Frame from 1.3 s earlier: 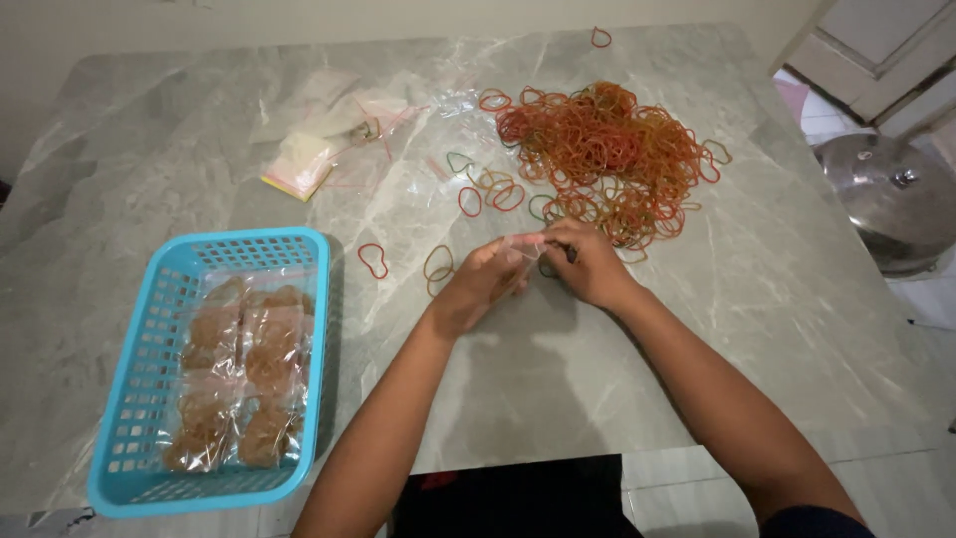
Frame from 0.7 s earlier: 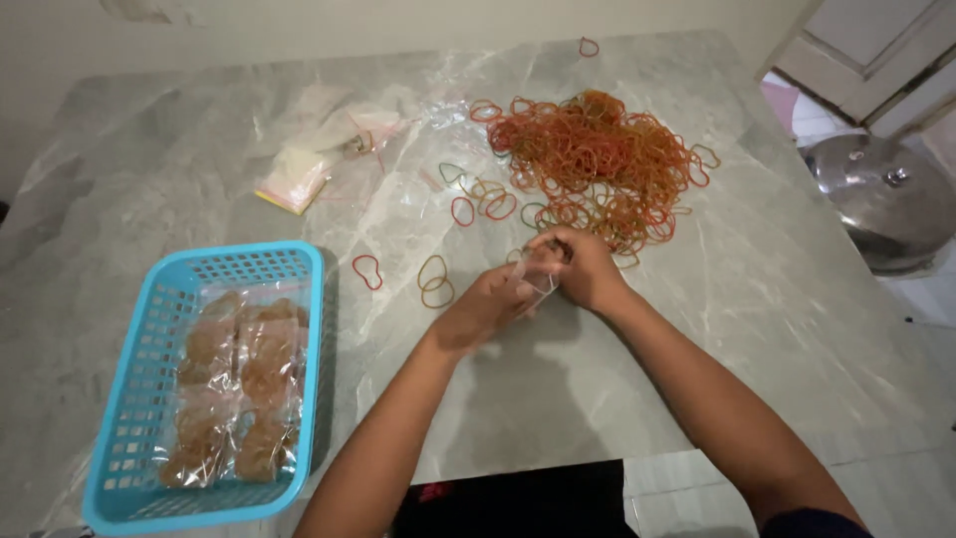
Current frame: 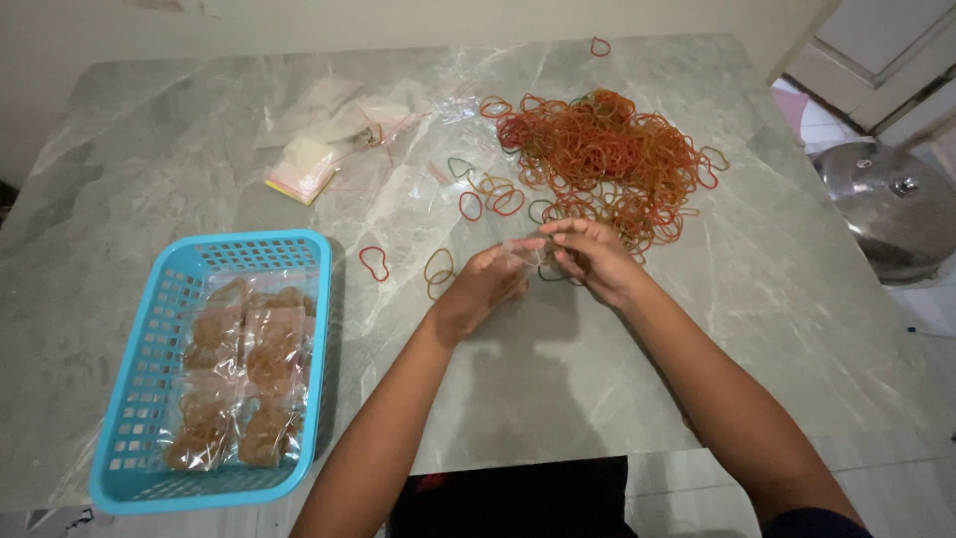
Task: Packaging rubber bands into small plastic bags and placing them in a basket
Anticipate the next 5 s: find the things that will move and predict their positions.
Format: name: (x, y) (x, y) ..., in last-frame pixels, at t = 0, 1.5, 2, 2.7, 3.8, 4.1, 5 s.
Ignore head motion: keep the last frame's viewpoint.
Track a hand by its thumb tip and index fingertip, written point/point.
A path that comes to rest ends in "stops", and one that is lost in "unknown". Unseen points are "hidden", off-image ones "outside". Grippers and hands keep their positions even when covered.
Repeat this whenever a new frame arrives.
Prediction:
right hand: (557, 240)/(543, 231) (555, 236)/(541, 233) (556, 237)/(540, 234) (557, 243)/(543, 239) (557, 244)/(545, 246) stops

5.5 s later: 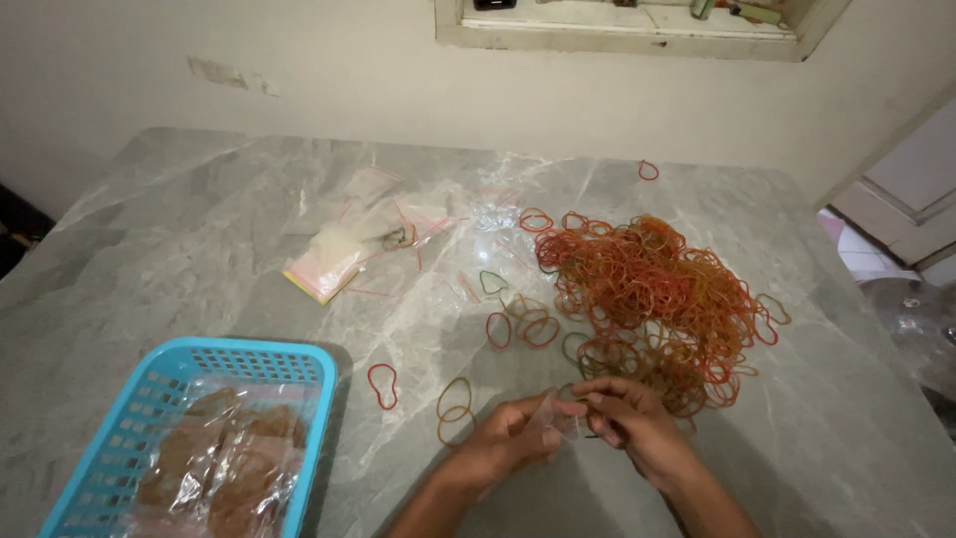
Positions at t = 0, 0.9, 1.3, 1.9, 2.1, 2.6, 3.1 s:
small clear plastic bag: (557, 421) (541, 414) (540, 407) (539, 406) (537, 399) (547, 408) (547, 410)
left hand: (558, 435)/(581, 415) (544, 417)/(566, 395) (544, 421)/(563, 391) (561, 438)/(552, 376) (555, 421)/(556, 377) (550, 409)/(571, 391) (543, 405)/(572, 402)
right hand: (589, 396)/(573, 394) (577, 414)/(569, 414) (595, 402)/(594, 414) (593, 377)/(588, 373) (570, 396)/(569, 387) stops

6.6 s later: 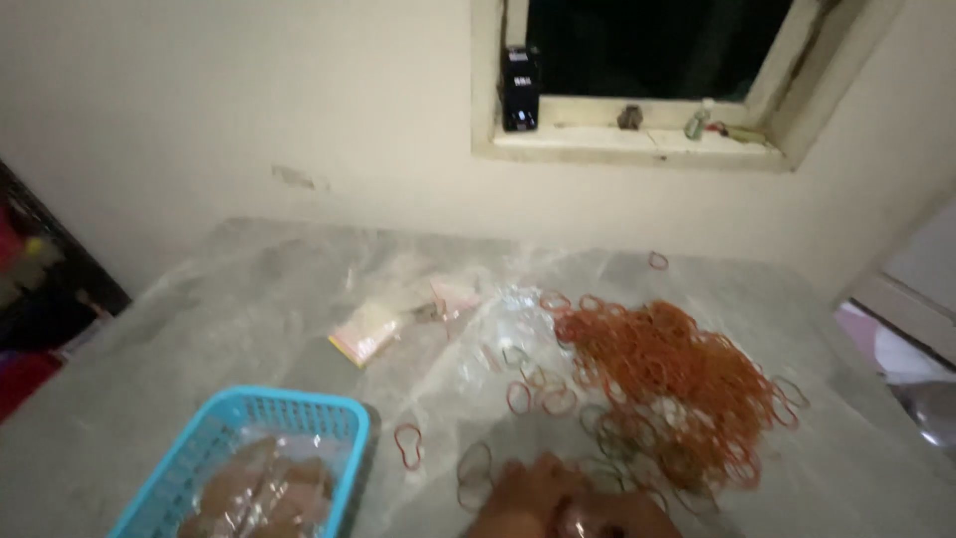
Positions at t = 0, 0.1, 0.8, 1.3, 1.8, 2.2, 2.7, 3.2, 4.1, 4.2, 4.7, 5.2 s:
small clear plastic bag: (575, 517) (572, 512) (573, 511) (571, 504) (567, 498) (565, 492) (553, 478) (558, 473) (554, 465) (558, 469) (562, 477) (575, 491)
left hand: (581, 533)/(586, 491) outside/(588, 486) outside/(592, 475) (583, 527)/(591, 467) (571, 517)/(584, 459) (570, 517)/(580, 456) (579, 500)/(572, 441) (580, 485)/(571, 444) (578, 482)/(566, 440) (579, 482)/(569, 441) (578, 489)/(573, 441) (585, 509)/(583, 460)

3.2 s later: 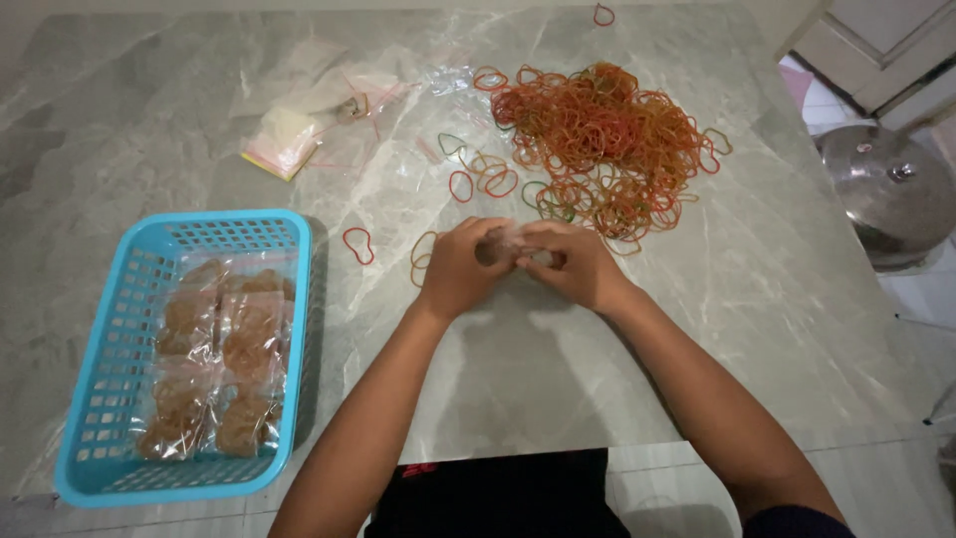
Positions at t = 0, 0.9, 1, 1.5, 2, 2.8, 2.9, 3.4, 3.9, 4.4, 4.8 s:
small clear plastic bag: (499, 247) (494, 240) (498, 243) (502, 249) (515, 259) (506, 239) (517, 239) (559, 199) stops
left hand: (520, 253)/(510, 221) (517, 251)/(504, 217) (518, 251)/(507, 218) (518, 257)/(510, 217) (526, 272)/(522, 233) (521, 250)/(505, 220) (535, 248)/(515, 217) (570, 214)/(555, 182) stops
right hand: (517, 265)/(515, 245) (522, 257)/(512, 239) (519, 257)/(513, 241) (513, 264)/(511, 242) (506, 287)/(511, 275) (593, 181)/(586, 172) (613, 172)/(608, 156) (642, 133)/(646, 132) (643, 136)/(649, 129) (643, 138)/(646, 132) (650, 128)/(650, 121)

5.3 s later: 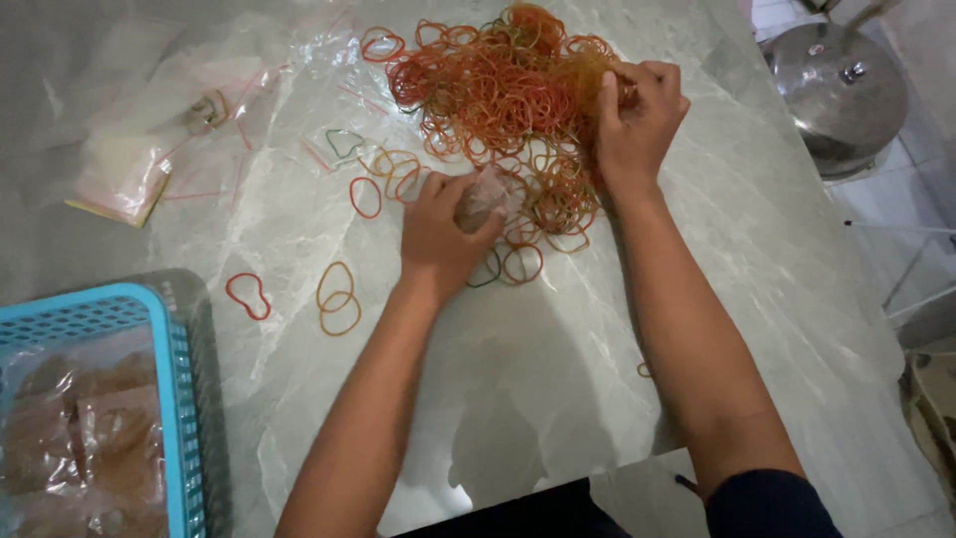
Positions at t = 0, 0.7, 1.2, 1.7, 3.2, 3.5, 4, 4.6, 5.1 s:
small clear plastic bag: (481, 199) (471, 202) (435, 184) (348, 271) (350, 276) (336, 279) (325, 237) (360, 277) (368, 277)
small bunch of yellow-brown rubber bands: (597, 81) (582, 89) (554, 100) (401, 182) (396, 201) (418, 187) (425, 192) (421, 245) (426, 239)
left hand: (497, 214)/(482, 177) (493, 207)/(475, 174) (454, 191)/(444, 169) (354, 256)/(368, 238) (368, 255)/(392, 239) (359, 242)/(372, 270) (354, 240)/(328, 203) (364, 255)/(386, 247) (384, 259)/(409, 253)
right hand: (610, 75)/(609, 67) (608, 62)/(602, 61) (578, 63)/(567, 64) (434, 152)/(424, 153) (436, 184)/(426, 185) (448, 173)/(438, 176) (437, 192)/(437, 182) (424, 235)/(423, 225) (437, 223)/(433, 217)

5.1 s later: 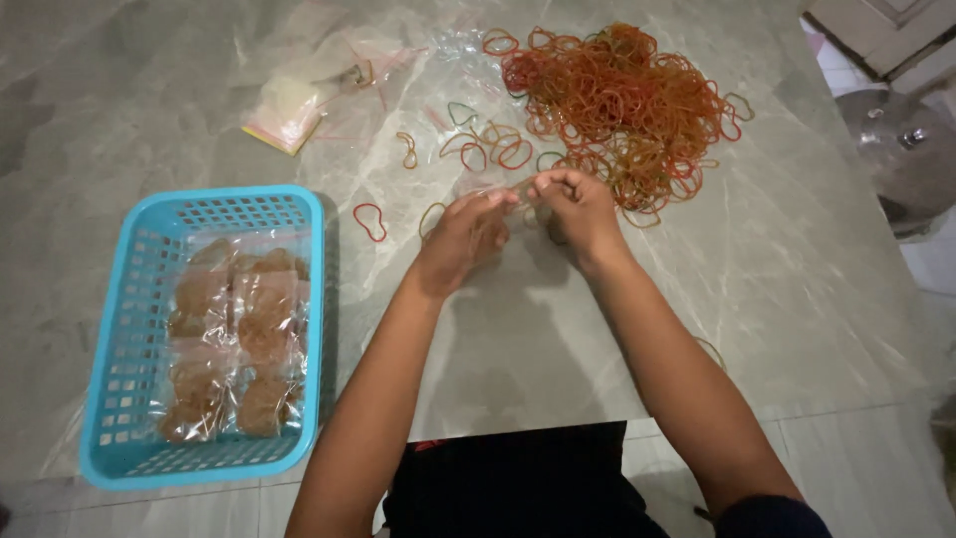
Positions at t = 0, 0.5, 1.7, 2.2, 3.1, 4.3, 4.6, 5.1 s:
small clear plastic bag: (481, 212) (457, 207) (467, 197) (487, 208) (508, 218) (527, 231) (527, 227) (526, 221)
small bunch of yellow-brown rubber bands: (526, 194) (510, 203) (521, 207) (554, 188) (526, 209) hidden hidden hidden
left hand: (499, 197)/(516, 199) (445, 168)/(490, 173) (441, 161)/(498, 178) (520, 209)/(495, 179) (536, 238)/(512, 186) (539, 250)/(535, 207) (533, 248)/(534, 206) (533, 242)/(531, 201)
right hand: (539, 181)/(534, 178) (539, 191)/(521, 190) (516, 212)/(520, 207) (547, 182)/(549, 175) (530, 204)/(530, 191) (520, 236)/(521, 240) (516, 239)/(526, 244) (516, 225)/(516, 235)

